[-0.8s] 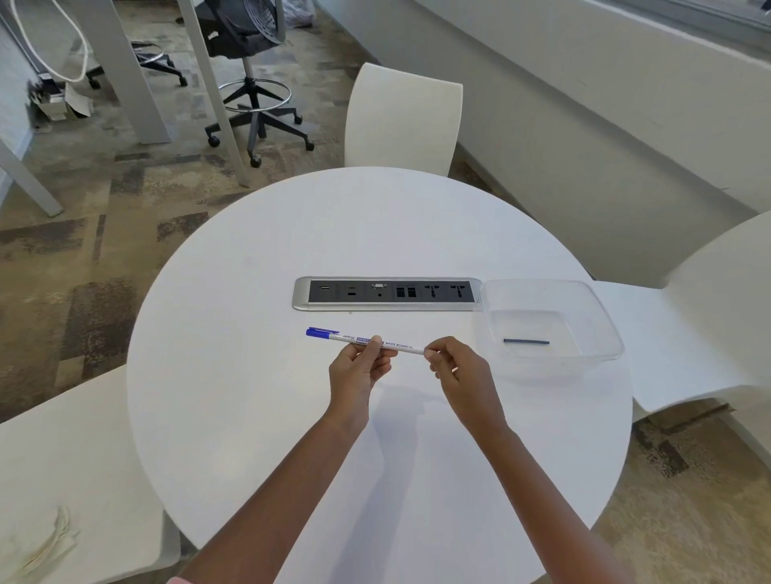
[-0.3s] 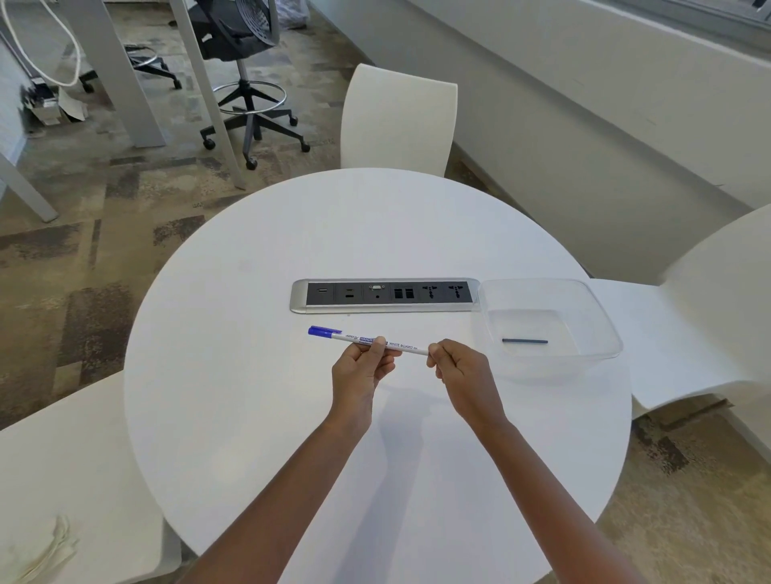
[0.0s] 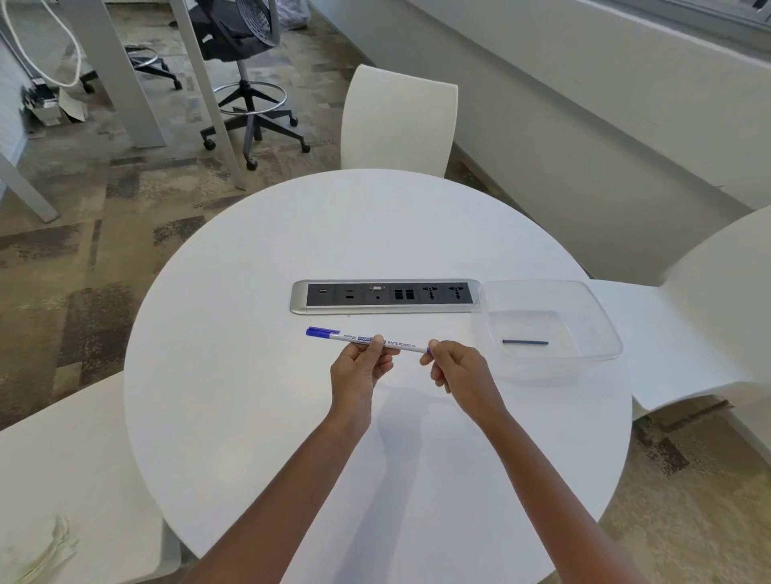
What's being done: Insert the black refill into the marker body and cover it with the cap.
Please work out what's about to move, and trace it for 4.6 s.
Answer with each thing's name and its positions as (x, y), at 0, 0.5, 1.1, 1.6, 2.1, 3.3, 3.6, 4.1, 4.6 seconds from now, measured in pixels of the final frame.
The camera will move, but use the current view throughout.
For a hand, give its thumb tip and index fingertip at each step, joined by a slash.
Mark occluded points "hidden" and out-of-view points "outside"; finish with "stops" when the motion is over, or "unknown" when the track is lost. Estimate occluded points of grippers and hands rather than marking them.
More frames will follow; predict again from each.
right hand: (430, 344)/(423, 367) (431, 352)/(431, 369) (434, 356)/(429, 359) (434, 358)/(437, 385) (431, 352)/(425, 357) (427, 353)/(427, 354) (429, 354)/(427, 358) (428, 355)/(414, 369) (428, 366)/(423, 374)

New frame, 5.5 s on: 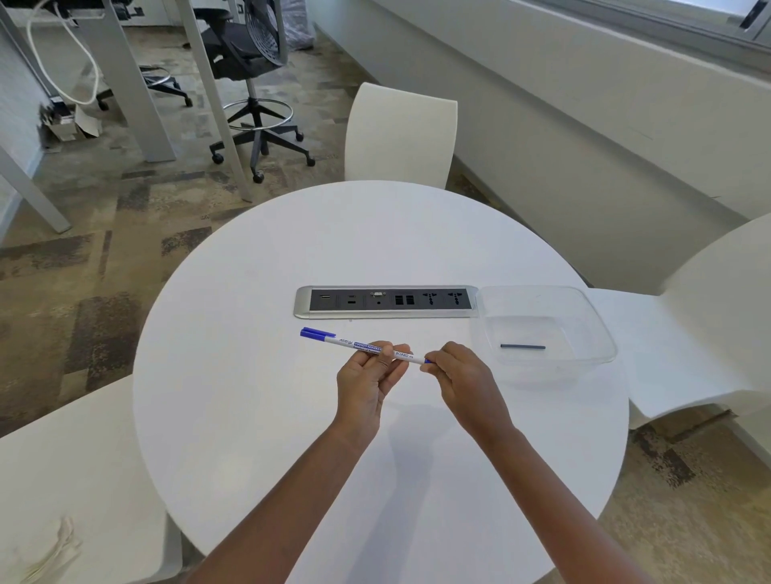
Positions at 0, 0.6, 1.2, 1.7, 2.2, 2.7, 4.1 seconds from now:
white marker with blue cap: (366, 348) (361, 347) (364, 347) (363, 346) (364, 348) (360, 349) (392, 384)
left hand: (389, 346)/(394, 344) (385, 346)/(390, 344) (390, 348)/(393, 347) (384, 345)/(387, 343) (388, 349)/(392, 348) (383, 348)/(387, 348) (394, 398)/(401, 403)
right hand: (430, 364)/(431, 366) (434, 358)/(419, 359) (431, 368)/(419, 379) (424, 366)/(422, 368) (423, 371)/(418, 387) (420, 368)/(414, 374) (390, 378)/(391, 380)

